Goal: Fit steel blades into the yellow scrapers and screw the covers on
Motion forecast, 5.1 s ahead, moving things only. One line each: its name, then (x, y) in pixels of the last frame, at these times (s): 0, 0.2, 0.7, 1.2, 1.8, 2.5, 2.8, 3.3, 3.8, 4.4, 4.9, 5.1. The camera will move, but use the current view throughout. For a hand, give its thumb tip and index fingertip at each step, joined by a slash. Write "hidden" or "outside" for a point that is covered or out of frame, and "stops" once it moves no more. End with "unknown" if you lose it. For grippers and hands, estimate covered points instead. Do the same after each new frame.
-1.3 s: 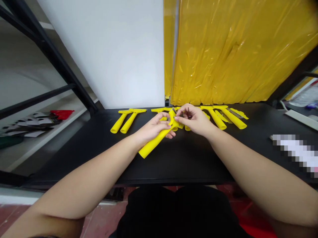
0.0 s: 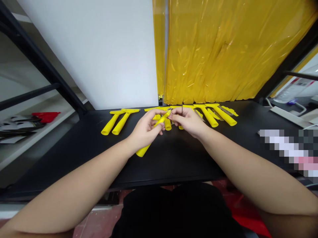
yellow scraper: (154, 132) (154, 132) (154, 133) (151, 128) (150, 129) (149, 130) (149, 130) (149, 130) (149, 130) (148, 128) stops
small screwdriver: (182, 110) (182, 110) (178, 111) (175, 110) (173, 114) (172, 111) stops
left hand: (166, 126)/(166, 115) (166, 126)/(165, 116) (166, 124)/(164, 115) (157, 118)/(156, 112) (158, 118)/(155, 111) (155, 118)/(154, 111) (155, 118)/(154, 111) (155, 117)/(154, 110) (155, 117)/(154, 108) (154, 117)/(155, 105) (154, 118)/(153, 106) (154, 118)/(151, 108)
right hand: (165, 116)/(171, 119) (165, 117)/(170, 120) (165, 119)/(168, 120) (178, 116)/(174, 115) (176, 117)/(180, 116) (175, 110)/(177, 116) (177, 109)/(180, 116) (177, 107)/(180, 118) (175, 109)/(177, 115) (173, 114)/(178, 112) (171, 114)/(177, 119) (173, 114)/(177, 115)

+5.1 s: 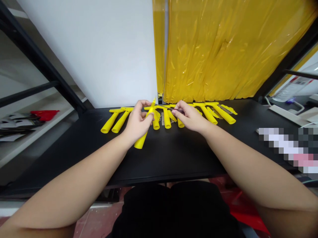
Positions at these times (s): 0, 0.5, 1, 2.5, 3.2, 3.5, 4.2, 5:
yellow scraper: (146, 126) (147, 123) (146, 120) (131, 119) (130, 113) (132, 117) (136, 119) (140, 114)
small screwdriver: (171, 108) (172, 108) (172, 108) (174, 104) (173, 105) (174, 107) (177, 107) (192, 102)
left hand: (154, 116)/(151, 106) (153, 115)/(152, 105) (151, 114)/(152, 103) (135, 117)/(136, 110) (137, 113)/(133, 101) (136, 117)/(135, 110) (140, 118)/(138, 115) (158, 119)/(157, 120)
right hand: (172, 112)/(176, 114) (173, 111)/(177, 114) (172, 109)/(177, 114) (178, 106)/(180, 107) (177, 107)/(179, 108) (176, 108)/(178, 109) (182, 96)/(185, 101) (189, 90)/(192, 97)

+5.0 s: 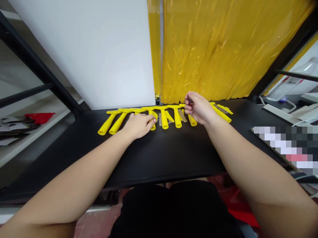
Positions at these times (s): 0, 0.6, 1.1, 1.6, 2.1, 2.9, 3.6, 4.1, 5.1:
yellow scraper: (152, 118) (146, 114) (165, 104) (170, 109) (185, 98) (186, 98) (186, 100) (174, 112) (150, 123)
small screwdriver: (188, 103) (188, 104) hidden hidden hidden hidden hidden hidden (170, 138)
steel blade: (160, 120) (160, 120) hidden hidden hidden (160, 123) (162, 145) (180, 146) (180, 146)
yellow scraper cover plate: (156, 116) (156, 116) (155, 115) (154, 114) (153, 113) (153, 115) (159, 135) (187, 139) (187, 139)
left hand: (155, 120)/(154, 121) (151, 122)/(150, 120) (165, 127)/(168, 115) (165, 126)/(172, 115) (160, 125)/(161, 118) (160, 123)/(161, 119) (160, 149)/(169, 143) (165, 130)/(165, 125) (158, 130)/(154, 125)
right hand: (185, 91)/(188, 98) (183, 95)/(185, 100) (163, 112)/(166, 113) (165, 111)/(169, 115) (183, 95)/(185, 99) (184, 95)/(186, 99) (183, 101)/(186, 102) (173, 117)/(175, 118) (169, 146)/(162, 144)

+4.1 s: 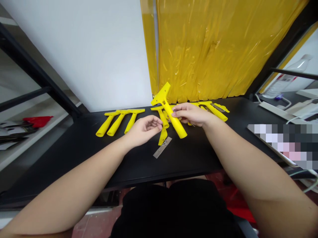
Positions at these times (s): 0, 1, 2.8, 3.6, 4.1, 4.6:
yellow scraper: (170, 112) (147, 123) (153, 134) stops
small screwdriver: hidden (166, 138) (208, 137) stops
steel blade: (162, 147) (162, 147) (162, 147) (162, 147) (162, 147) (175, 147)
left hand: (163, 130)/(162, 126) (156, 131)/(152, 126) (156, 140)/(149, 137) (156, 139)/(148, 137) (157, 139)/(151, 137) (156, 140)/(152, 137)
right hand: (170, 117)/(172, 118) (167, 145)/(160, 144) unknown

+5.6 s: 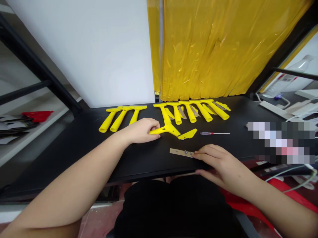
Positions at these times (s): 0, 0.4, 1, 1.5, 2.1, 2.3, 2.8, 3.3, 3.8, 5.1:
yellow scraper: (157, 131) (157, 131) (157, 131) (157, 130) (157, 126) (156, 122) (158, 127) (159, 130) stops
steel blade: (182, 153) (185, 159) (184, 157) (181, 143) (191, 112) (190, 101) (183, 108) (178, 120) (177, 124) (178, 120)
left hand: (159, 136)/(155, 134) (160, 136)/(155, 134) (159, 136)/(155, 134) (160, 135)/(155, 132) (161, 131)/(158, 127) (161, 125)/(162, 118) (161, 127)/(165, 121) (162, 130)/(167, 123) (163, 131)/(169, 125) (165, 132)/(168, 125)
right hand: (198, 170)/(191, 158) (203, 169)/(195, 167) (201, 163)/(194, 164) (195, 141)/(191, 144) (196, 112)/(204, 113) (190, 106)/(193, 101) (183, 111)/(183, 112) (178, 120)/(178, 118) (176, 123)/(179, 116) (181, 122)/(178, 121)

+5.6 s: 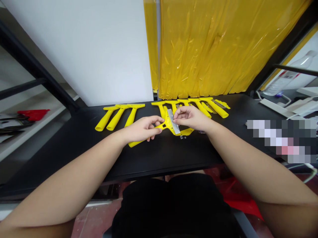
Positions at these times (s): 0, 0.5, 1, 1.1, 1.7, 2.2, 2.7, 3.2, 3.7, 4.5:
steel blade: (174, 122) (174, 123) (173, 123) (173, 123) (169, 124) (169, 124) (170, 126) (170, 128) (171, 128) (173, 132)
yellow scraper cover plate: (186, 132) (186, 132) (186, 132) (186, 132) (186, 132) (183, 130) (174, 120) (170, 123) (171, 123) (170, 125)
right hand: (173, 124)/(175, 120) (172, 125)/(173, 117) (170, 125)/(174, 122) (170, 124)/(173, 122) (179, 125)/(179, 125) (186, 133)/(187, 130) (173, 120)/(177, 118) (170, 123)/(172, 119) stops

